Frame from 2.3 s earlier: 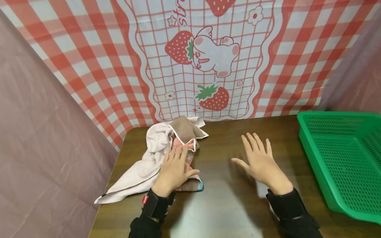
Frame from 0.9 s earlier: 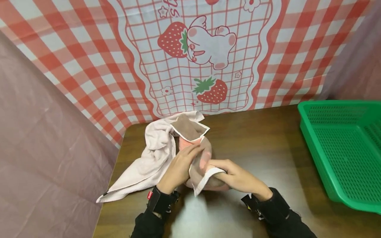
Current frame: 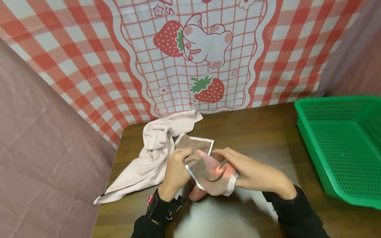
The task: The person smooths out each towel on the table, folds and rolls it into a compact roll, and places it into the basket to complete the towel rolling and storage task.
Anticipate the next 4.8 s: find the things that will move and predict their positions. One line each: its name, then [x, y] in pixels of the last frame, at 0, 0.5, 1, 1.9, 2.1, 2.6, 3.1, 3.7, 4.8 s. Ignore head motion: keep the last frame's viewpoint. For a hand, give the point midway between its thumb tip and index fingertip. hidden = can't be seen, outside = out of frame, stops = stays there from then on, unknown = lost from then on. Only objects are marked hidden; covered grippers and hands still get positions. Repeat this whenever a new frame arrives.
brown and coral bear towel: [208, 169] [198, 169] [208, 172] [218, 156] [218, 170] [226, 198] [222, 174] [222, 183] [236, 176]
left hand: [197, 161] [202, 160] [195, 156] [141, 154] [139, 166] [130, 187] [149, 170] [157, 194] [213, 216]
right hand: [219, 166] [197, 171] [229, 150] [293, 133] [299, 141] [303, 147] [287, 147] unknown

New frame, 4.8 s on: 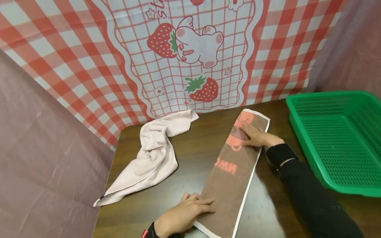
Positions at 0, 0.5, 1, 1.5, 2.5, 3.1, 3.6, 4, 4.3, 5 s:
brown and coral bear towel: [232, 172] [235, 173] [229, 174] [227, 172] [227, 165] [227, 165] [226, 163] [226, 162] stops
left hand: [211, 211] [229, 237] [235, 234] [231, 224] [222, 205] [230, 216] [223, 206] [221, 195] [219, 195] [223, 201]
right hand: [242, 135] [231, 135] [222, 140] [247, 206] [245, 198] [246, 217] [248, 207] [248, 197] [244, 192] [243, 199]

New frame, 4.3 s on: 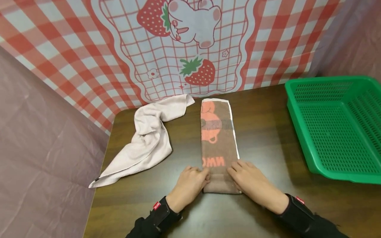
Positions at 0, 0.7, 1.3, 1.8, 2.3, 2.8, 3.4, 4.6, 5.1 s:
brown and coral bear towel: [219, 147] [219, 144] [218, 143] [217, 143] [217, 146] [216, 143] [215, 138] [211, 145] [211, 148]
left hand: [212, 178] [215, 184] [209, 169] [215, 171] [214, 178] [212, 169] [212, 156] [213, 165] [210, 164]
right hand: [236, 175] [235, 182] [233, 168] [235, 165] [236, 177] [234, 171] [230, 161] [233, 166] [229, 163]

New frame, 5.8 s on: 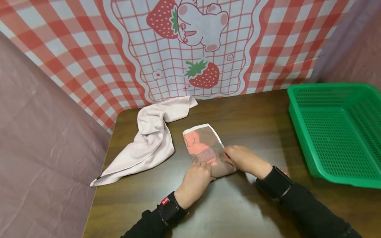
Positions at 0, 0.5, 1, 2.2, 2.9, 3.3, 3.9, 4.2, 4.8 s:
brown and coral bear towel: [208, 151] [209, 150] [215, 154] [213, 153] [211, 145] [211, 144] [212, 148] stops
left hand: [214, 174] [213, 165] [211, 162] [207, 166] [207, 147] [207, 145] [210, 155] [209, 155] [209, 149]
right hand: [230, 160] [226, 165] [227, 165] [226, 165] [221, 146] [220, 142] [221, 155] [224, 160] [221, 148]

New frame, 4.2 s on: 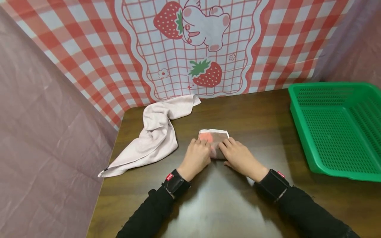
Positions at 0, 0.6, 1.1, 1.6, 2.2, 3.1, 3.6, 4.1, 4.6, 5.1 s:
brown and coral bear towel: [214, 145] [213, 146] [211, 143] [215, 141] [247, 126] [350, 139] [341, 161] [337, 160] stops
left hand: [211, 151] [211, 145] [213, 134] [216, 142] [241, 132] [343, 141] [338, 158] [313, 129] [247, 146] [213, 153]
right hand: [226, 155] [223, 144] [219, 142] [221, 143] [253, 131] unknown

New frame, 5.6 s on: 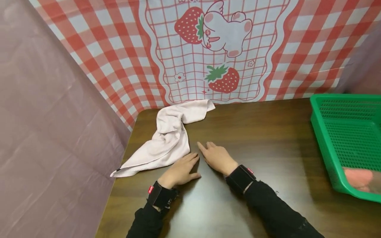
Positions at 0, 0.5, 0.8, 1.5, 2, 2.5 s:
pale pink towel: [167, 136] [167, 137] [175, 136] [185, 152] [189, 134] [201, 124]
left hand: [203, 165] [191, 159] [188, 155] [172, 142] [146, 119] [109, 103]
right hand: [204, 150] [192, 151] [184, 153] [198, 148] [240, 117] [295, 106]

